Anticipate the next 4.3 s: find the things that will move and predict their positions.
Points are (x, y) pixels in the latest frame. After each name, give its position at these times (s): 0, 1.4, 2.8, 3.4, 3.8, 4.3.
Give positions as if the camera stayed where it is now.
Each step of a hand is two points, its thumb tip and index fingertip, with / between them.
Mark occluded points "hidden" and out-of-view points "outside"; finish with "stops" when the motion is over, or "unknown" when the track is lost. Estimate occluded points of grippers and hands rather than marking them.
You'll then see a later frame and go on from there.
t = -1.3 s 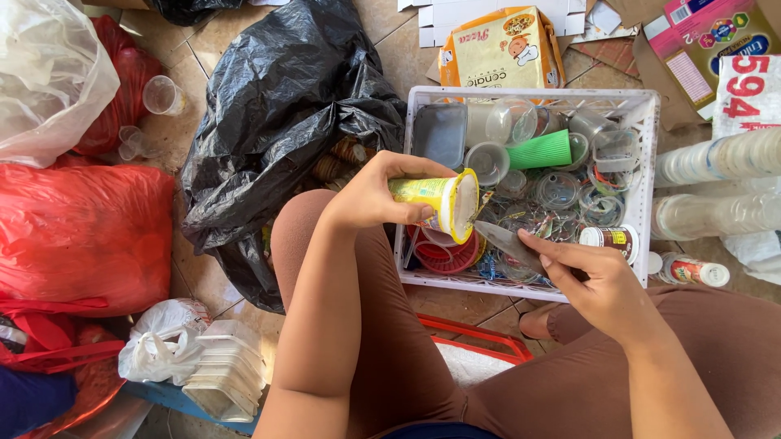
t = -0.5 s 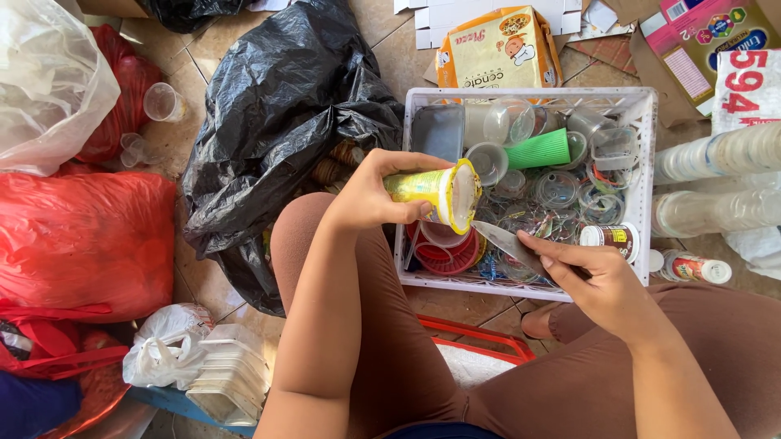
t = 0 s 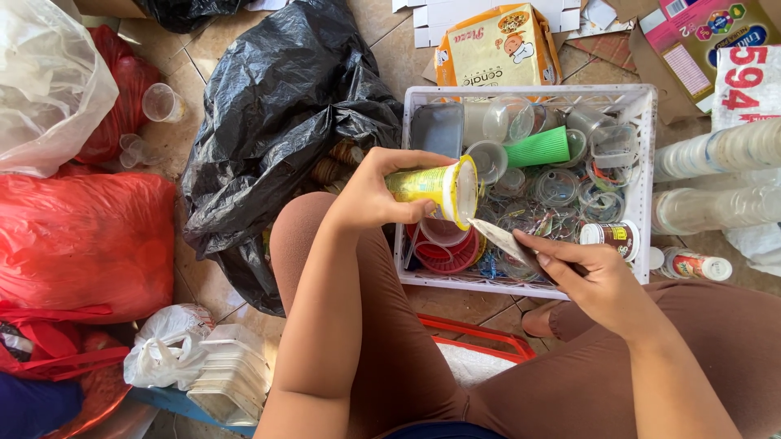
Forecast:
green and yellow plastic tea cup: (434, 189) (551, 257) (556, 209) (556, 213) (540, 189) (541, 181)
metal knife: (526, 256) (628, 227) (592, 234) (603, 234) (607, 208) (597, 220)
left hand: (425, 212)/(449, 170) (515, 281)/(553, 222) (518, 199)/(546, 213) (523, 217)/(550, 215) (517, 202)/(529, 195) (521, 246)/(495, 152)
right hand: (544, 265)/(522, 239) (612, 261)/(642, 182) (574, 259)/(597, 209) (585, 254)/(615, 206) (577, 247)/(616, 174) (592, 242)/(620, 185)

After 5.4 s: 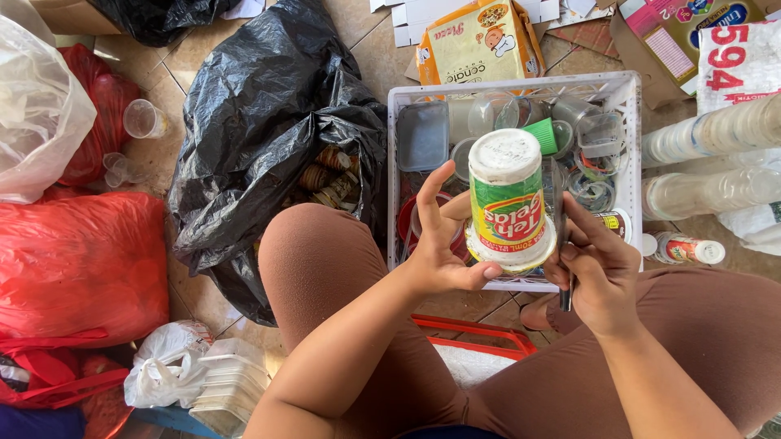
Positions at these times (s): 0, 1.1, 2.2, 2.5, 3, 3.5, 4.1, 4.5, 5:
green and yellow plastic tea cup: (509, 202) (487, 175) (477, 167) (510, 183) (525, 186) (480, 154) (518, 173) (518, 168) (480, 146)
metal knife: (563, 232) (555, 232) (553, 228) (568, 214) (572, 217) (543, 223) (565, 211) (562, 211) (539, 226)
left hand: (500, 270)/(449, 164) (494, 245)/(433, 156) (489, 236)/(425, 180) (508, 250)/(454, 184) (518, 255)/(463, 177) (497, 223)/(429, 148) (526, 240)/(462, 167) (521, 235)/(454, 167) (502, 211)/(428, 150)
right hand: (567, 259)/(566, 200) (557, 254)/(568, 198) (555, 250)/(561, 200) (565, 241)/(586, 192) (570, 247)/(586, 186) (550, 245)/(559, 198) (564, 232)/(581, 181) (560, 234)/(574, 184) (543, 240)/(549, 192)

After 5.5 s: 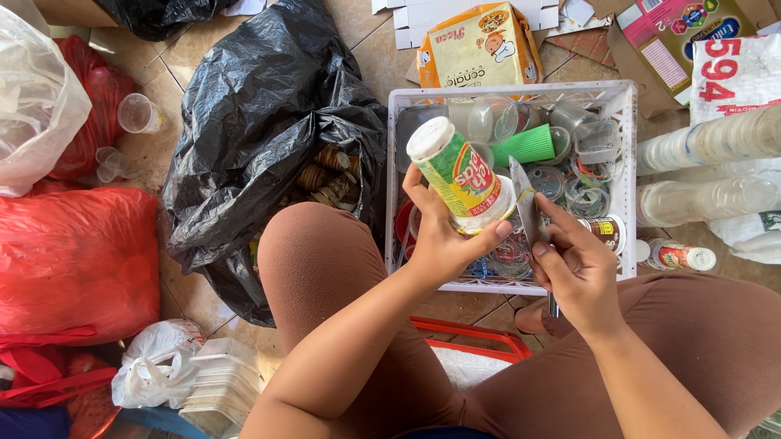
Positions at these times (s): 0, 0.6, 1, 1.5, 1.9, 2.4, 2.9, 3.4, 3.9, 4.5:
green and yellow plastic tea cup: (460, 174) (490, 175) (502, 180) (479, 161) (494, 174) (495, 170) (470, 155) (499, 169) (482, 161) (516, 218)
metal knife: (533, 230) (545, 230) (557, 225) (542, 231) (548, 228) (552, 225) (539, 229) (550, 226) (554, 221) (555, 252)
left hand: (506, 228)/(456, 156) (505, 246)/(430, 147) (515, 251)/(454, 149) (501, 227)/(429, 140) (513, 238)/(492, 180) (519, 237)/(445, 149) (502, 215)/(422, 139) (521, 235)/(447, 145) (511, 229)/(424, 133) (527, 248)/(466, 164)
right hand: (537, 243)/(541, 195) (550, 244)/(558, 192) (558, 237)/(569, 187) (544, 246)/(547, 195) (548, 241)/(557, 189) (552, 239)/(563, 189) (541, 243)/(544, 194) (551, 236)/(560, 186) (555, 235)/(566, 186) (566, 233)/(575, 181)

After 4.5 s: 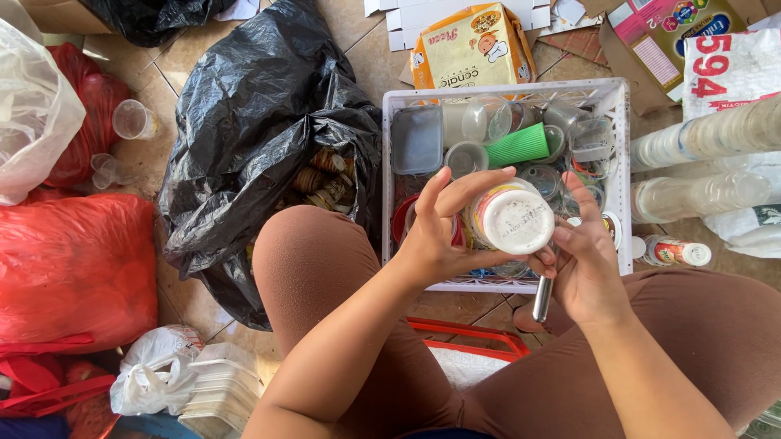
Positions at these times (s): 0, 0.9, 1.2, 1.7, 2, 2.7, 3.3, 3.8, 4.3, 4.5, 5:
green and yellow plastic tea cup: (509, 217) (507, 207) (478, 180) (488, 175) (470, 168) (455, 172) (455, 171) (456, 172) (457, 161) (451, 138) (462, 148)
metal knife: (549, 250) (577, 220) (573, 223) (593, 208) (549, 239) (543, 242) (543, 240) (545, 238) (542, 239) (542, 230) (534, 229)
left hand: (521, 247)/(457, 164) (520, 242)/(447, 156) (500, 222)/(406, 140) (499, 247)/(421, 136) (467, 243)/(418, 113) (448, 243)/(412, 110) (447, 240)/(410, 107) (448, 241)/(411, 107) (450, 234)/(408, 106) (465, 221)/(415, 109) (490, 226)/(460, 134)
right hand: (560, 231)/(569, 179) (543, 247)/(586, 169) (534, 243)/(594, 167) (559, 237)/(624, 166) (562, 238)/(554, 202) (556, 241)/(555, 209) (556, 238)/(556, 205) (557, 235)/(559, 202) (554, 236)/(555, 202) (550, 232)/(551, 200) (546, 226)/(536, 207)

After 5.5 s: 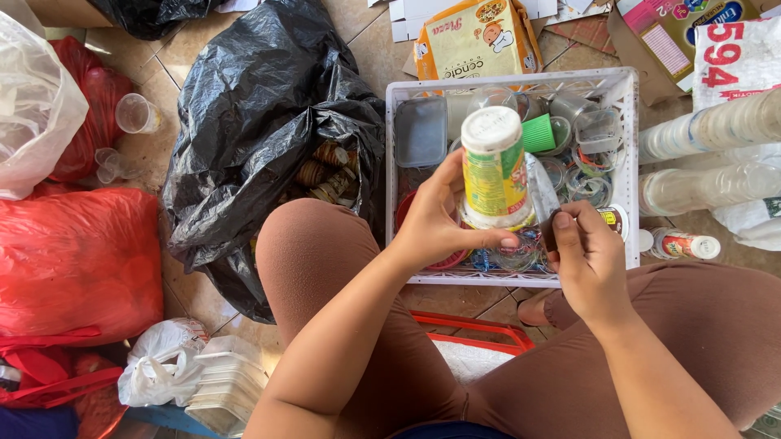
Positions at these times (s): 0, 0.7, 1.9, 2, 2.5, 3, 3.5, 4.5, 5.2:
green and yellow plastic tea cup: (495, 168) (499, 165) (517, 172) (515, 172) (479, 144) (484, 148) (504, 162) (482, 142) (521, 172)
left hand: (518, 249)/(493, 153) (526, 241)/(499, 151) (538, 247)/(518, 181) (538, 245)/(519, 181) (514, 219)/(482, 148) (486, 206)/(475, 148) (508, 224)/(486, 146) (494, 201)/(455, 133) (533, 240)/(487, 151)
right hand: (565, 214)/(543, 231) (570, 211)/(549, 240) (577, 205)/(554, 232) (580, 204)/(556, 232) (550, 218)/(538, 248) (557, 214)/(537, 247) (567, 211)/(547, 243) (555, 215)/(537, 243) (578, 207)/(556, 233)

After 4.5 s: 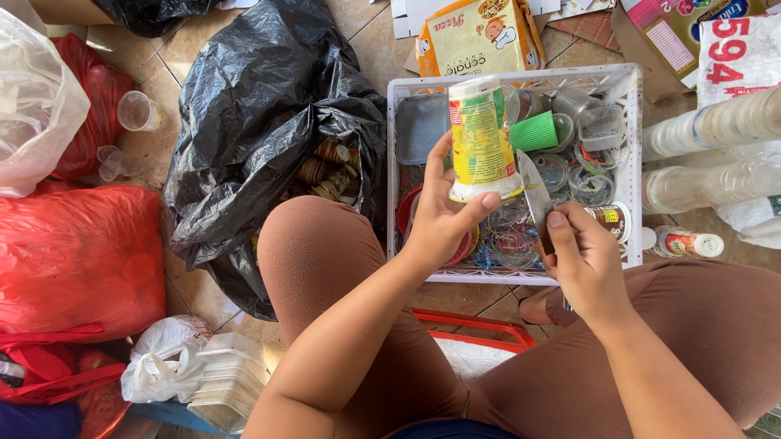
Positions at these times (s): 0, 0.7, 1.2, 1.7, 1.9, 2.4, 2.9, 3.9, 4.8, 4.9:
green and yellow plastic tea cup: (482, 139) (521, 169) (492, 148) (496, 152) (508, 159) (490, 150) (469, 133) (487, 141) (470, 128) (462, 124)
metal knife: (544, 217) (564, 214) (545, 219) (547, 215) (554, 214) (552, 212) (542, 219) (538, 222) (536, 217) (535, 217)
left hand: (495, 198)/(455, 130) (534, 237)/(487, 148) (513, 211)/(452, 134) (520, 214)/(457, 138) (532, 228)/(466, 140) (514, 218)/(441, 131) (489, 200)/(413, 116) (484, 206)/(433, 114) (487, 191)/(419, 117) (480, 185)/(413, 116)
right hand: (556, 212)/(538, 241) (579, 204)/(557, 230) (557, 209)/(538, 235) (560, 207)/(541, 233) (568, 202)/(548, 229) (567, 201)/(548, 231) (552, 211)/(542, 243) (552, 226)/(544, 241) (550, 213)/(537, 243) (550, 213)/(537, 243)

